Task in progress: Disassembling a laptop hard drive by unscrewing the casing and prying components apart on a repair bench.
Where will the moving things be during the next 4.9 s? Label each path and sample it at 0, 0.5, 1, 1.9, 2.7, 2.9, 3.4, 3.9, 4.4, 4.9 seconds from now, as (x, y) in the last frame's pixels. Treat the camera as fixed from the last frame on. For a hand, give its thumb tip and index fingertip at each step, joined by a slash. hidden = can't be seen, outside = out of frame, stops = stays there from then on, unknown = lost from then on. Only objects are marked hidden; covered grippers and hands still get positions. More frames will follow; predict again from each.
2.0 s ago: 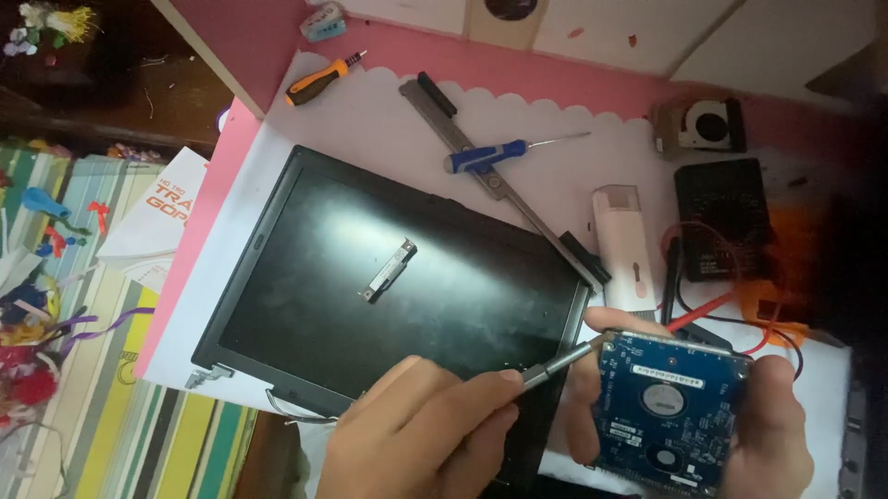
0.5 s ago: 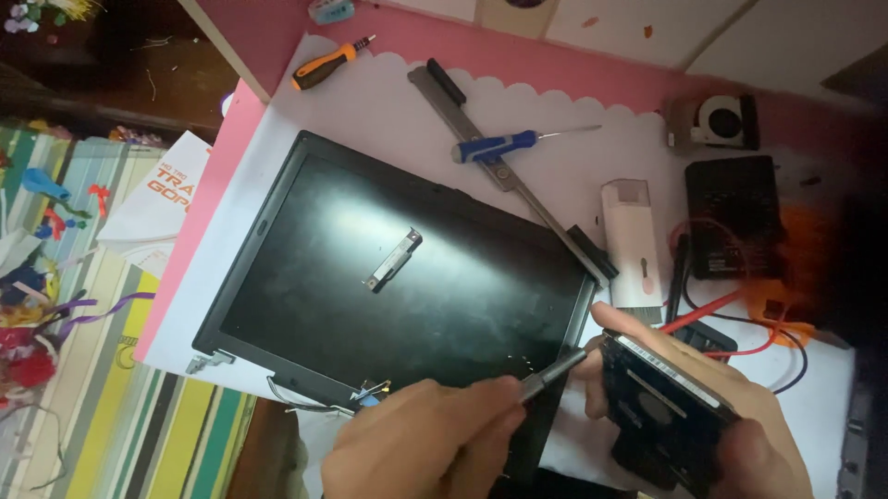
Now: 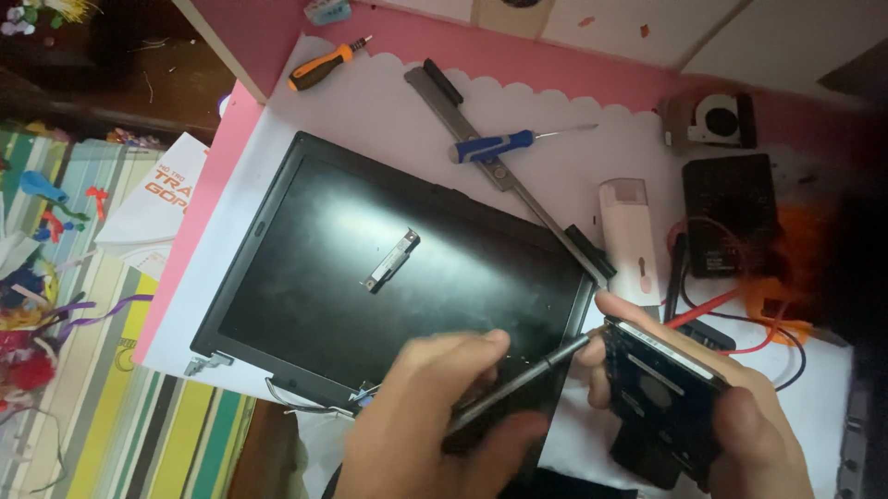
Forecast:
hard drive with blue circuit board: (663, 402) (640, 391) (610, 374) (606, 369) (593, 354) (582, 346) (589, 339) (627, 390) (610, 394) (603, 389)
silver precision screwdriver: (522, 378) (507, 370) (491, 362) (481, 356) (475, 381) (460, 372) (442, 375) (499, 368) (521, 377) (530, 385)
left hand: (537, 420)/(507, 341) (485, 380)/(479, 357) (494, 387)/(479, 338) (469, 369)/(463, 346) (460, 385)/(463, 377) (445, 375)/(445, 369) (451, 404)/(430, 369) (474, 392)/(489, 376) (492, 415)/(507, 379) (511, 449)/(521, 399)
right hand: (728, 387)/(606, 305) (689, 357)/(587, 304) (637, 350)/(564, 296) (639, 344)/(574, 291) (556, 351)/(540, 294) (553, 354)/(537, 287) (581, 324)/(566, 255) (680, 294)/(556, 305) (672, 304)/(540, 311) (660, 330)/(547, 309)

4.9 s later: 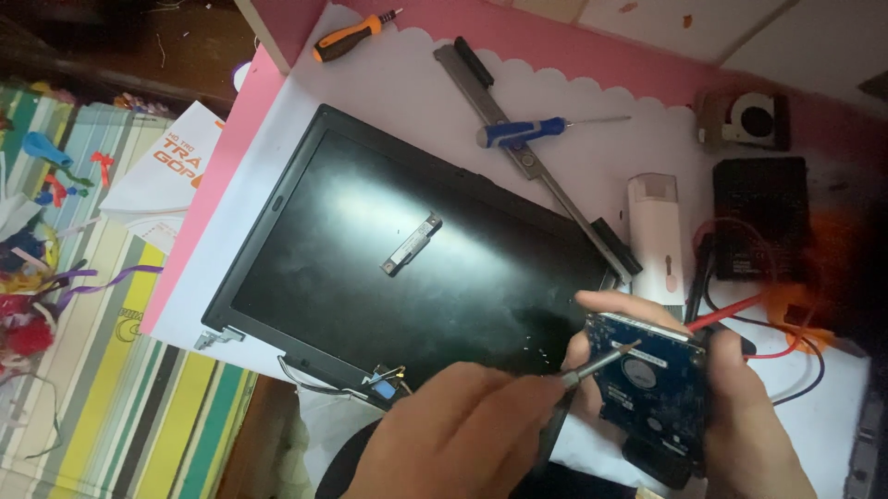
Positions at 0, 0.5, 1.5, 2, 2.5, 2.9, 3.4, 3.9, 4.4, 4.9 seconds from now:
hard drive with blue circuit board: (648, 387) (637, 396) (636, 387) (648, 378) (648, 374) (638, 377) (623, 367) (618, 373) (613, 361) (620, 368)
silver precision screwdriver: (569, 378) (556, 374) (559, 388) (565, 382) (575, 371) (553, 378) (541, 372) (535, 368) (491, 360) (465, 398)
left hand: (545, 443)/(560, 393) (526, 413)/(539, 386) (550, 440)/(550, 397) (571, 423)/(558, 347) (557, 398)/(584, 345) (520, 397)/(531, 326) (523, 407)/(536, 324) (508, 393)/(516, 335) (479, 380)/(477, 343) (476, 405)/(467, 387)
right hand: (721, 329)/(584, 301) (718, 322)/(570, 305) (690, 337)/(563, 311) (709, 346)/(592, 295) (718, 339)/(596, 288) (700, 335)/(590, 290) (671, 227)/(536, 221) (650, 245)/(535, 241) (653, 283)/(554, 276) (672, 294)/(561, 294)

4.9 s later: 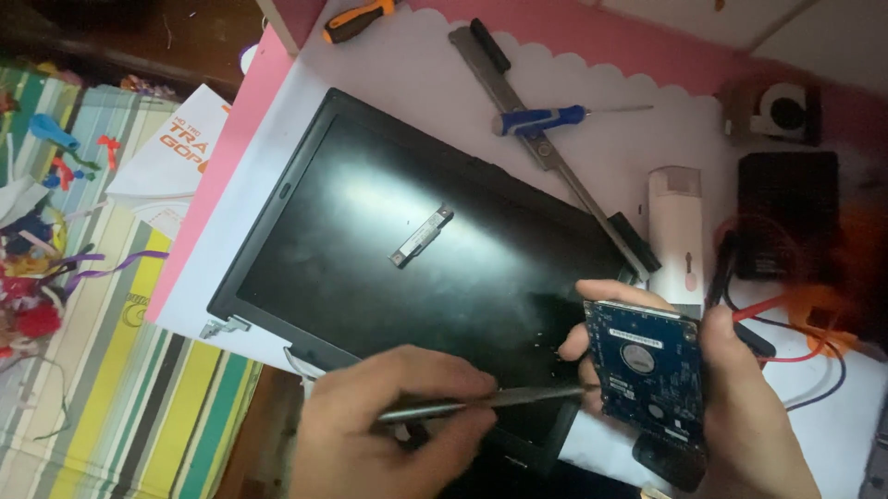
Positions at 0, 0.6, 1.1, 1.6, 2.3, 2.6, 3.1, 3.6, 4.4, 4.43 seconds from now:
hard drive with blue circuit board: (645, 371) (648, 391) (651, 395) (651, 393) (649, 396) (670, 385) (670, 372) (671, 374) (664, 372) (662, 372)
silver precision screwdriver: (483, 401) (610, 392) (615, 389) (605, 387) (595, 397) (607, 394) (617, 378) (606, 385) (590, 368) (582, 368)
left hand: (494, 407)/(485, 389) (568, 412)/(574, 400) (570, 403)/(573, 404) (565, 420)/(592, 370) (507, 389)/(544, 368) (573, 431)/(570, 385) (567, 406)/(574, 362) (536, 430)/(574, 413) (542, 405)/(530, 379) (541, 403)/(530, 380)
right hand: (706, 296)/(582, 292) (722, 305)/(587, 299) (725, 318)/(577, 311) (722, 323)/(579, 309) (735, 336)/(595, 310) (747, 326)/(601, 301) (735, 322)/(605, 302) (727, 312)/(606, 300) (705, 310)/(600, 304) (706, 311)/(600, 304)

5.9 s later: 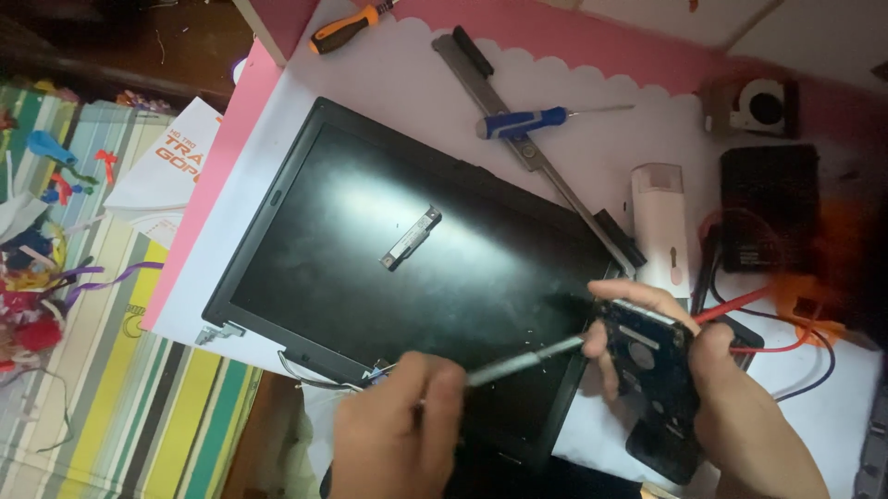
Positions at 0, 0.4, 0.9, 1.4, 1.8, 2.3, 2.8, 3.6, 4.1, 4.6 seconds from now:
hard drive with blue circuit board: (648, 363) (652, 363) (682, 373) (691, 368) (696, 366) (697, 364) (695, 370) (682, 366) (662, 349) (669, 345)
silver precision screwdriver: (499, 369) (433, 355) (568, 441) (580, 447) (549, 433) (558, 433) (566, 438) (540, 424) (534, 413) (527, 404)
left hand: (446, 373)/(454, 394) (392, 358)/(405, 382) (524, 464)/(535, 471) (543, 485)/(534, 498) (521, 466)/(518, 478) (532, 465)/(521, 473) (565, 462)/(527, 478) (550, 474)/(539, 358) (518, 440)/(521, 395) (522, 451)/(510, 369)
right hand: (712, 320)/(592, 293) (719, 301)/(587, 285) (788, 280)/(618, 274) (801, 277)/(633, 264) (807, 278)/(635, 264) (815, 286)/(645, 263) (809, 330)/(657, 268) (796, 330)/(653, 265) (770, 304)/(629, 253) (779, 298)/(626, 253)

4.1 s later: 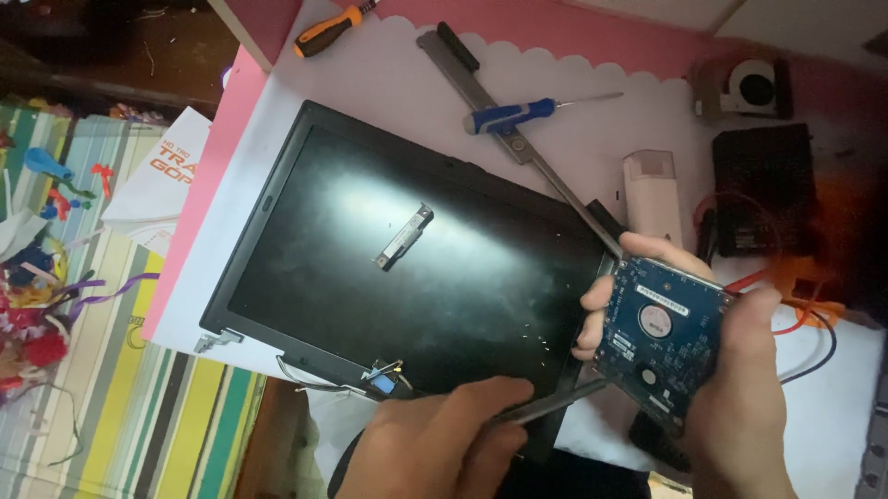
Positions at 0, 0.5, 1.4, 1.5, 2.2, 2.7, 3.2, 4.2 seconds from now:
hard drive with blue circuit board: (659, 338) (666, 333) (681, 331) (685, 333) (679, 340) (677, 340) (682, 346) (662, 344)
silver precision screwdriver: (534, 408) (529, 399) (506, 389) (515, 380) (525, 387) (530, 391) (543, 385) (521, 387)
left hand: (519, 435)/(521, 390) (525, 446)/(511, 365) (485, 415)/(478, 382) (486, 404)/(494, 381) (498, 414)/(519, 390) (506, 419)/(523, 389) (522, 431)/(534, 358) (500, 417)/(506, 352)
right hand: (764, 287)/(624, 244) (773, 281)/(622, 244) (802, 262)/(636, 238) (805, 261)/(636, 236) (795, 273)/(632, 245) (796, 276)/(635, 247) (789, 299)/(642, 251) (766, 307)/(628, 254)

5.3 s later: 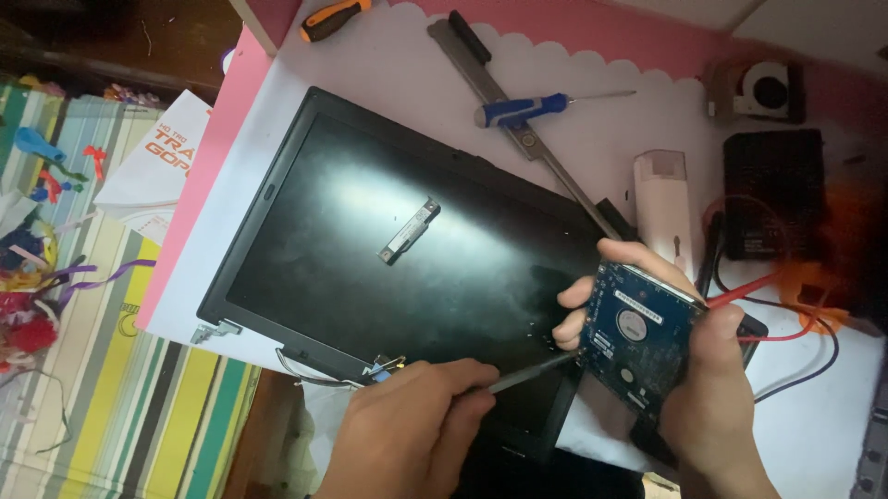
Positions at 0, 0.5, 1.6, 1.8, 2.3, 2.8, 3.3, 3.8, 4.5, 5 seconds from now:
hard drive with blue circuit board: (638, 340) (643, 341) (641, 343) (641, 340) (623, 342) (615, 342) (625, 335) (623, 346) (655, 369) (646, 365)
silver precision screwdriver: (505, 381) (508, 381) (499, 373) (495, 370) (465, 364) (471, 367) (460, 361) (453, 358) (500, 389) (501, 386)
left hand: (481, 399)/(485, 371) (480, 397)/(492, 373) (481, 380)/(467, 384) (474, 378)/(456, 386) (451, 374)/(433, 378) (458, 376)/(439, 377) (435, 369)/(430, 366) (422, 374)/(421, 366) (471, 420)/(474, 384) (472, 417)/(483, 395)
right hand: (730, 309)/(601, 250) (738, 308)/(606, 251) (731, 323)/(603, 257) (728, 321)/(605, 251) (702, 318)/(585, 256) (677, 316)/(570, 261) (708, 302)/(583, 252) (711, 304)/(582, 260) (760, 295)/(601, 274) (748, 294)/(592, 271)

